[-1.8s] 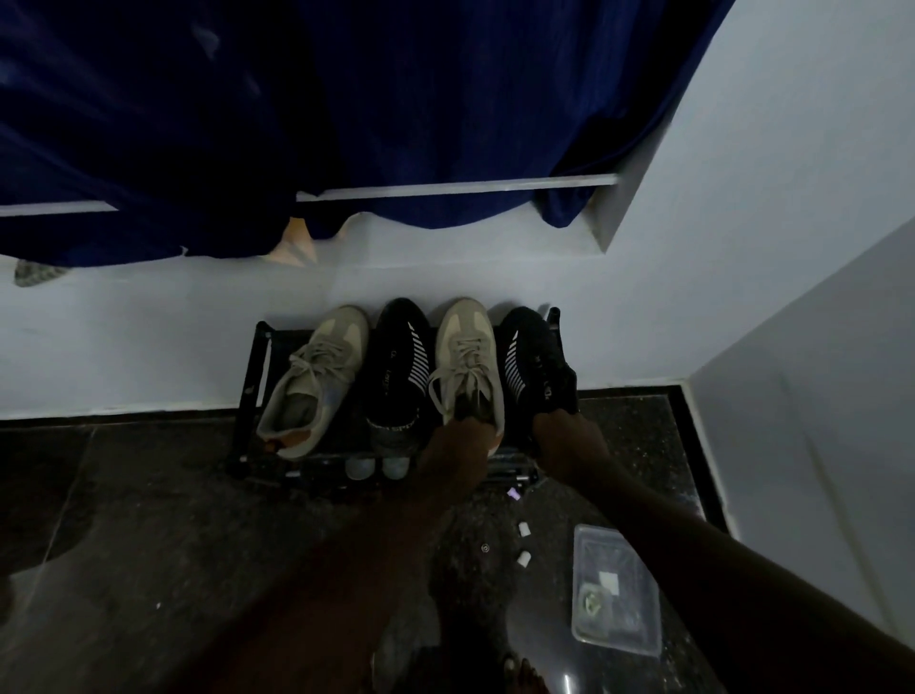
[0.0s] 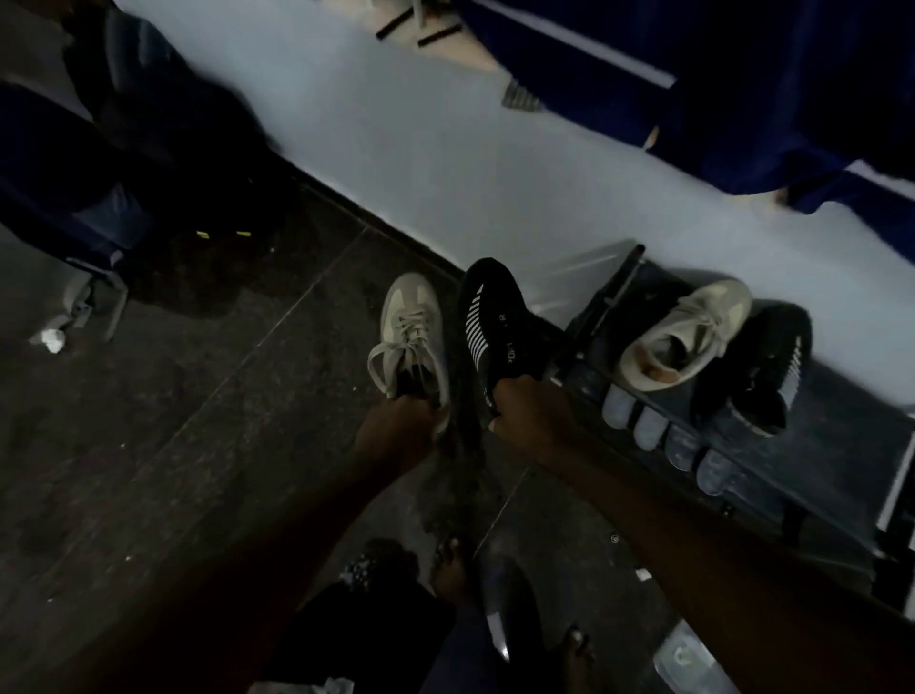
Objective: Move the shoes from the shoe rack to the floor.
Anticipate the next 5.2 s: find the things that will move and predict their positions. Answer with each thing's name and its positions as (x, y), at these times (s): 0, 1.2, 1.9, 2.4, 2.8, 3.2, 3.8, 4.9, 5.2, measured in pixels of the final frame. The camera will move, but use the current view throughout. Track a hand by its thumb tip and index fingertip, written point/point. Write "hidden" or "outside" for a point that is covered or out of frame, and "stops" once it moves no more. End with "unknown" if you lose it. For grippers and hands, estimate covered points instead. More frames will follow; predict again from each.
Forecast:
beige lace-up sneaker: (413, 343) (422, 395) stops
black sneaker with white stripes: (499, 329) (460, 382) stops
beige lace-up sneaker: (688, 335) (688, 335) (688, 335) (688, 335) (688, 335) (688, 335) (693, 330) (694, 322) (668, 299)
black sneaker with white stripes: (769, 368) (769, 368) (769, 368) (769, 368) (769, 368) (769, 368) (770, 363) (776, 359) (758, 335)
left hand: (439, 410)/(429, 418) (444, 421)/(438, 426) (446, 444)/(440, 428) (435, 422)/(423, 392) (440, 411)/(429, 363) (535, 388)/(536, 331) (639, 391)/(664, 359) (646, 393)/(654, 382) (604, 411)/(635, 368)
right hand: (498, 412)/(503, 405) (461, 416)/(465, 410) (465, 431)/(467, 424) (458, 421)/(462, 389) (465, 398)/(481, 361) (566, 380)/(593, 346) (723, 423)/(738, 418) (717, 431)/(727, 435) (694, 425)/(698, 414)

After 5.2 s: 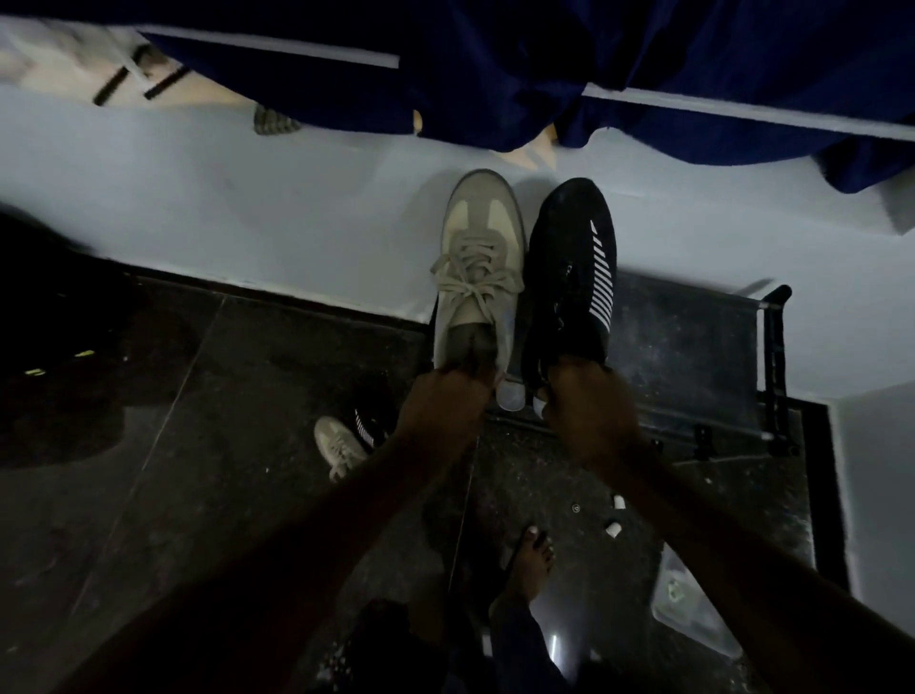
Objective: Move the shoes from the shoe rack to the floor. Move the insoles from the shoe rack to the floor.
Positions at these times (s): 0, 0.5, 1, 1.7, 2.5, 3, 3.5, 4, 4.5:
beige lace-up sneaker: (479, 275) (288, 333) (201, 457) (249, 535) (299, 535) (306, 538) (293, 539) stops
black sneaker with white stripes: (573, 279) (399, 286) (285, 377) (285, 467) (317, 490) stops
left hand: (460, 412)/(474, 356) (324, 460)/(319, 412) (240, 541)/(235, 516) (270, 571)/(271, 564) (321, 559)/(321, 561) (339, 554)/(332, 552) (305, 534)/(276, 513) (323, 523)/(294, 489) (404, 501)/(383, 457)
right hand: (544, 393)/(548, 380) (395, 419)/(402, 411) (296, 479)/(304, 474) (283, 518)/(287, 506) (327, 526)/(330, 523) (339, 536)/(342, 528) (312, 536)/(304, 489) (334, 515)/(339, 463) (414, 493)/(433, 447)

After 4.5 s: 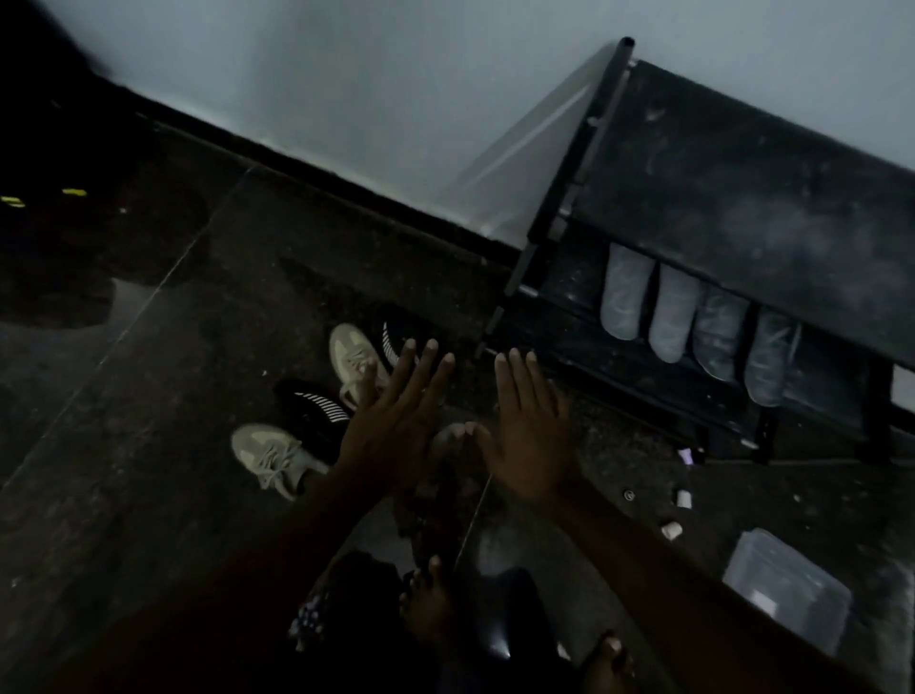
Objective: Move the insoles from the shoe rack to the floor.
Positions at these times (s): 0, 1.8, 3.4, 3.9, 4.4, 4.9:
light gray insole: (626, 291) (639, 295) (489, 448) (479, 437) (470, 428) (478, 441)
light gray insole: (673, 313) (680, 299) (535, 449) (506, 430) (502, 429) (507, 442)
left hand: (458, 424)/(440, 357) (609, 297)/(615, 300) (474, 455)/(478, 452) unknown
right hand: (473, 417)/(509, 361) (691, 321)/(705, 303) (545, 468)/(553, 464) (514, 445)/(519, 446) (510, 444)/(519, 441) (516, 451)/(523, 438)

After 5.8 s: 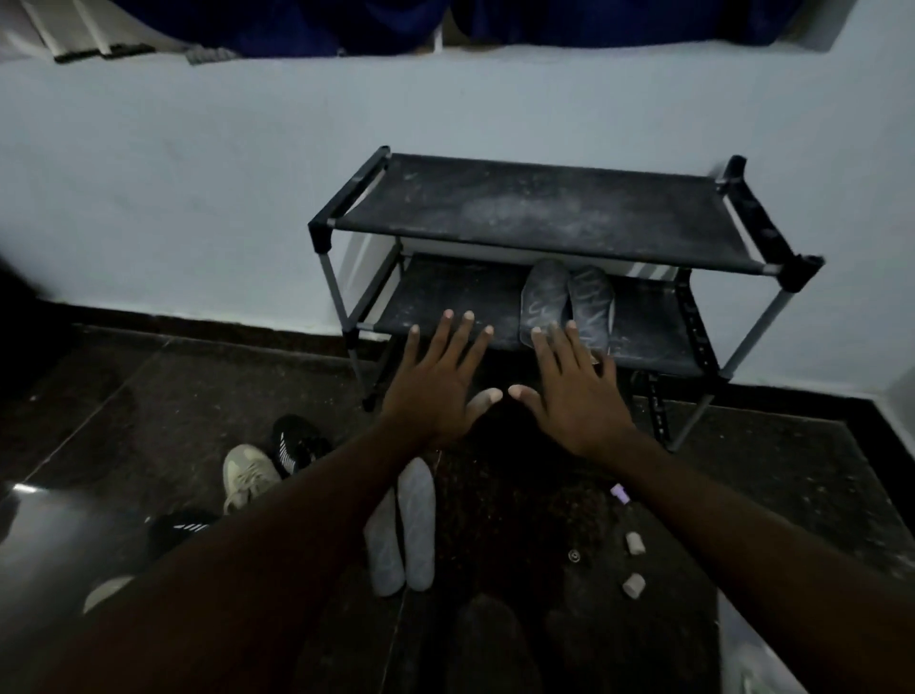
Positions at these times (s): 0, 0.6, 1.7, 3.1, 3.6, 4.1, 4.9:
light gray insole: (383, 537) (383, 537) (383, 537) (383, 537) (383, 537) (383, 537) (374, 512)
dark gray insole: (543, 301) (547, 308) (505, 327) hidden hidden (460, 522) (467, 505)
dark gray insole: (592, 306) (586, 317) (577, 334) (509, 515) (504, 519) (500, 524) (500, 513)
left hand: (497, 388)/(483, 328) (559, 319)/(523, 283) (475, 339)/(479, 334) unknown
right hand: (516, 382)/(542, 330) (589, 319)/(613, 323) (597, 350)/(603, 351) (528, 523)/(528, 528) (521, 526)/(522, 525) (518, 534)/(520, 534) (397, 529)/(404, 536)

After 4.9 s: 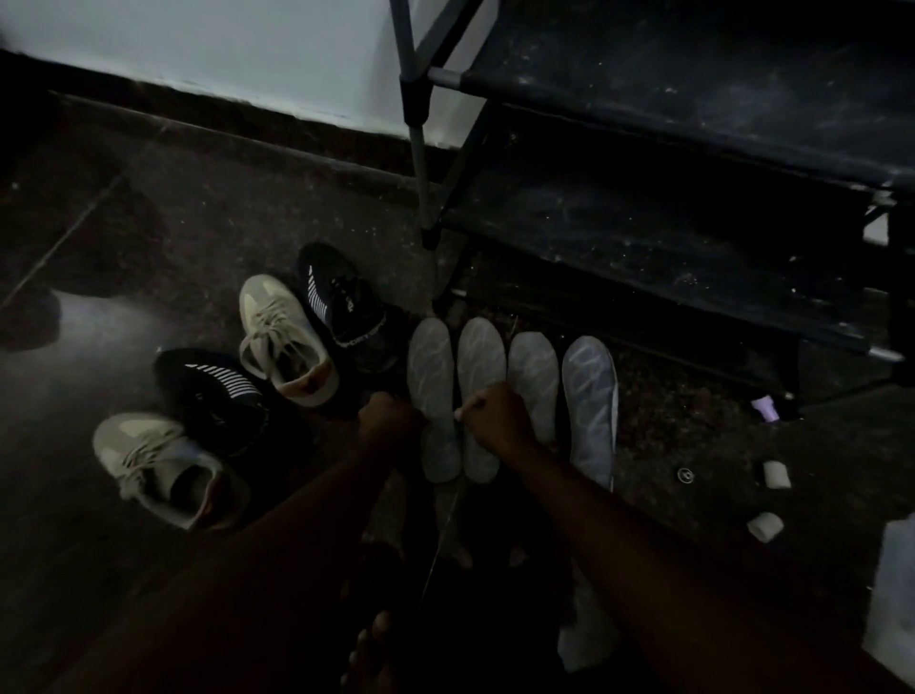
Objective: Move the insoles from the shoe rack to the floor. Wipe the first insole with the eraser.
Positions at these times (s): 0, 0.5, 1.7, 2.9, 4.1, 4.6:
light gray insole: (433, 398) (425, 391) (721, 462) outside (795, 500) (779, 485)
small white eraser: outside outside outside hidden (803, 541) (637, 459)
left hand: (421, 415)/(404, 413) (417, 414)/(407, 402) (638, 478)/(642, 471) (831, 567)/(841, 557) (742, 499)/(699, 508) unknown
right hand: (456, 413)/(464, 422) (452, 409)/(464, 407) (702, 509)/(696, 512) outside (798, 541)/(794, 539) (627, 458)/(631, 450)

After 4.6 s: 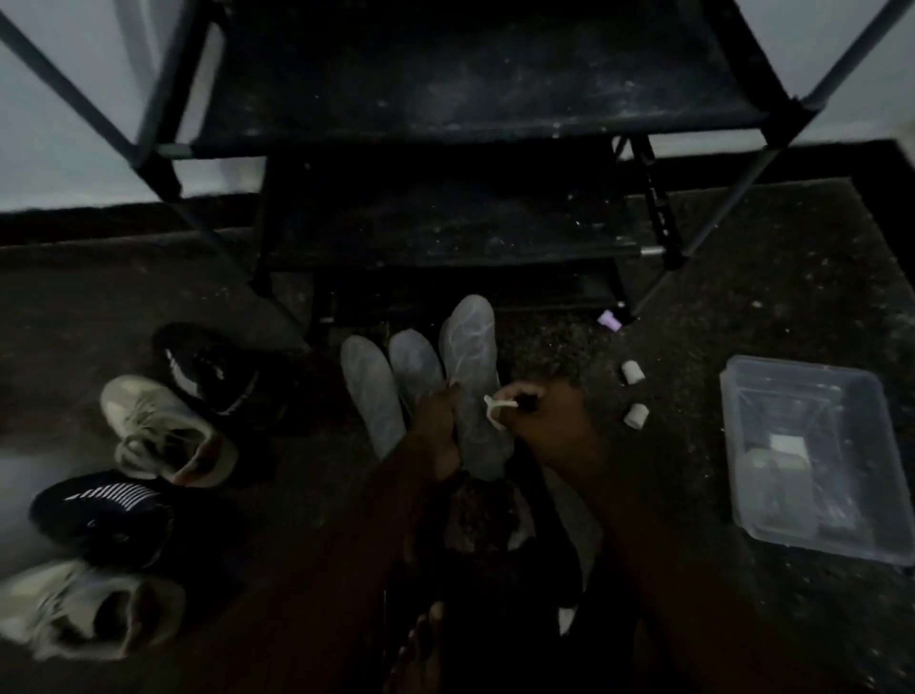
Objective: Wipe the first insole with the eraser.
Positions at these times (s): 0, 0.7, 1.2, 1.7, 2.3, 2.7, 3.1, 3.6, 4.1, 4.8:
light gray insole: (540, 390) (396, 351) (340, 345) (329, 275) (357, 239) (363, 241) (370, 217) (401, 212) (383, 218) (410, 195)
small white eraser: (496, 409) (446, 531) outside (361, 691) (386, 685) outside outside outside hidden outside
right hand: (491, 411)/(490, 404) (451, 480)/(450, 466) (431, 604)/(400, 575) (436, 523)/(388, 487) (446, 524)/(406, 510) (444, 553)/(403, 548) (448, 555)/(407, 535) (460, 529)/(416, 517) (471, 599)/(432, 595) (505, 571)/(477, 574)

